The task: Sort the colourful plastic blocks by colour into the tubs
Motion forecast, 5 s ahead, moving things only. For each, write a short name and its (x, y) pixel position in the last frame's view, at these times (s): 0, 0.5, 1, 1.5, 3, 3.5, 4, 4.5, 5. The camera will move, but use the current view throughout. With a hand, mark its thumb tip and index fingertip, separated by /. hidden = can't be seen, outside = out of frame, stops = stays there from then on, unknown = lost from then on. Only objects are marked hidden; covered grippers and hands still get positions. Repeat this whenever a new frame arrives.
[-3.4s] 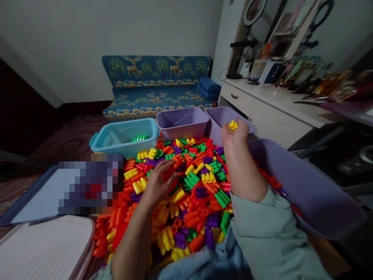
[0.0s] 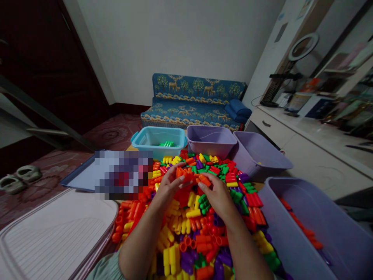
bunch of orange plastic blocks: (192, 178) (193, 177) (203, 179) (232, 169) (301, 216) stops
left hand: (185, 176)/(184, 164) (188, 177)/(185, 160) (194, 187)/(206, 164) (233, 178)/(241, 162) (213, 154)/(218, 159) (188, 187)/(193, 176) (187, 190)/(192, 178) (184, 188)/(192, 177) (193, 185)/(194, 174)
right hand: (200, 182)/(199, 175) (203, 180)/(203, 170) (196, 178)/(196, 174) (234, 169)/(224, 166) (279, 171)/(273, 168) (204, 188)/(199, 172) (202, 191)/(192, 178) (201, 193)/(189, 175) (197, 187)/(192, 174)

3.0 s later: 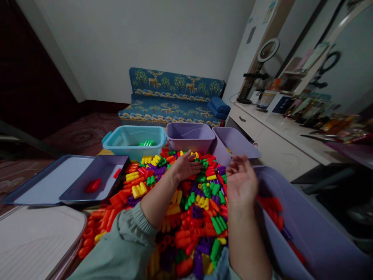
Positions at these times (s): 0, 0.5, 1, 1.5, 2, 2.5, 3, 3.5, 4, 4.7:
bunch of orange plastic blocks: hidden hidden hidden hidden (172, 178) (171, 177) (164, 174) (169, 174) (170, 179) (173, 179)
left hand: (192, 150)/(198, 155) (167, 186)/(171, 174) (167, 189)/(172, 176) (163, 187)/(172, 175) (171, 183)/(173, 171) (170, 179)/(171, 170) (164, 176)/(165, 168) (165, 176)/(165, 166) (168, 180)/(171, 169) (171, 183)/(171, 173)
right hand: (247, 161)/(243, 159) (183, 184)/(178, 169) (182, 187)/(171, 176) (181, 190)/(169, 174) (176, 185)/(171, 172) (177, 179)/(175, 168) (182, 184)/(179, 177) (178, 176)/(176, 176) (174, 179)/(175, 181) (171, 186)/(175, 174)

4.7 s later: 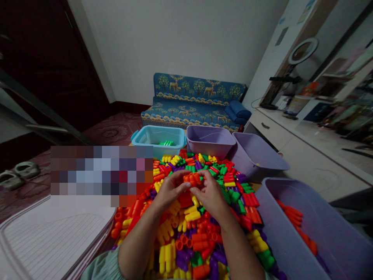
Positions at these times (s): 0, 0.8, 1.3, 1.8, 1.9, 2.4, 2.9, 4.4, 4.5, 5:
bunch of orange plastic blocks: (193, 180) (202, 176) (209, 159) (215, 135) (216, 138) (216, 144) (228, 136) (219, 146) (221, 148) (213, 171)
left hand: (193, 183)/(191, 174) (205, 176)/(202, 172) (214, 156)/(212, 160) (204, 145)/(205, 141) (202, 148)/(205, 145) (202, 153)/(206, 148) (200, 158)/(207, 152) (201, 160)/(206, 154) (201, 160)/(205, 154) (201, 151)/(204, 145)
right hand: (191, 187)/(195, 175) (202, 182)/(199, 172) (209, 162)/(211, 155) (214, 137)/(215, 136) (215, 140)/(216, 139) (216, 146)/(216, 146) (227, 136)/(227, 139) (220, 146)/(219, 146) (221, 147)/(221, 146) (215, 171)/(216, 162)

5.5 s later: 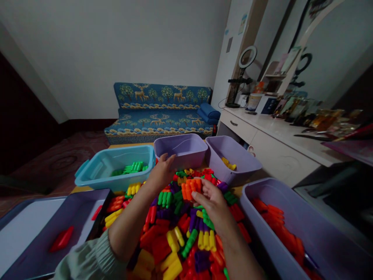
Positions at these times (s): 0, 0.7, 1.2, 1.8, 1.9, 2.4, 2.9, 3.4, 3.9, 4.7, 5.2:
bunch of orange plastic blocks: (192, 189) (252, 176) (291, 204) (277, 223) stops
bunch of purple plastic blocks: hidden hidden hidden hidden hidden (192, 218) (170, 210) (167, 209) (181, 199) (187, 211) (187, 212)
left hand: (175, 169)/(176, 155) (157, 217)/(163, 207) (145, 221)/(152, 211) (151, 222)/(164, 209) (154, 221)/(166, 211) (155, 223)/(158, 224) (161, 212)/(161, 199) (157, 208)/(164, 196) (156, 207)/(159, 203) (149, 226)/(162, 212) (154, 228)/(162, 216)
right hand: (192, 192)/(193, 181) (252, 181)/(255, 179) (286, 187)/(286, 187) (187, 215)/(180, 209) (187, 217)/(179, 210) (198, 226)/(186, 208) (175, 222)/(171, 203) (166, 215)/(164, 194) (178, 202)/(178, 187) (187, 220)/(184, 206) (186, 221)/(182, 208)

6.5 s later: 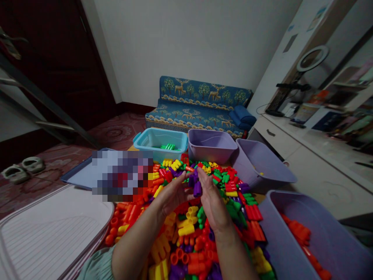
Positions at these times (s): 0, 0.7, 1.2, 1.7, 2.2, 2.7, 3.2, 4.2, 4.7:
bunch of purple plastic blocks: (196, 184) (185, 185) (185, 182) (165, 182) (166, 182) (200, 153) hidden hidden hidden
left hand: (186, 172)/(195, 175) (190, 181)/(189, 178) (189, 173)/(190, 171) (170, 173)/(170, 171) (169, 174)/(170, 168) (190, 146)/(196, 144) (193, 140)/(198, 140) (189, 170)/(189, 164) (185, 183)/(186, 179)
right hand: (212, 175)/(197, 167) (199, 186)/(191, 171) (193, 190)/(191, 183) (182, 190)/(180, 179) (182, 185)/(179, 183) (203, 154)/(204, 152) (212, 150)/(212, 149) (206, 142)/(205, 146) (224, 180)/(223, 176)

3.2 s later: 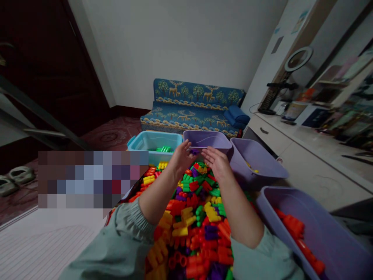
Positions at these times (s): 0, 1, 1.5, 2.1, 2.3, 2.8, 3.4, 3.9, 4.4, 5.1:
red plastic block: hidden hidden hidden hidden hidden (192, 198) (193, 192) (190, 195) (197, 192) (192, 190)
left hand: (187, 142)/(193, 142) (184, 172)/(184, 166) (181, 186)/(182, 181) (182, 193)/(185, 186) (182, 195)/(186, 185) (182, 197)/(186, 191) (179, 194)/(184, 192) (172, 216)/(187, 206) (184, 192)/(184, 188) (182, 192)/(182, 175)
right hand: (206, 151)/(206, 149) (200, 143)/(200, 147) (219, 180)/(218, 176) (201, 198)/(200, 186) (202, 201)/(195, 184) (192, 202)/(189, 195) (194, 199)/(187, 181) (192, 200)/(184, 189) (190, 190)/(188, 188) (187, 196)/(187, 180)

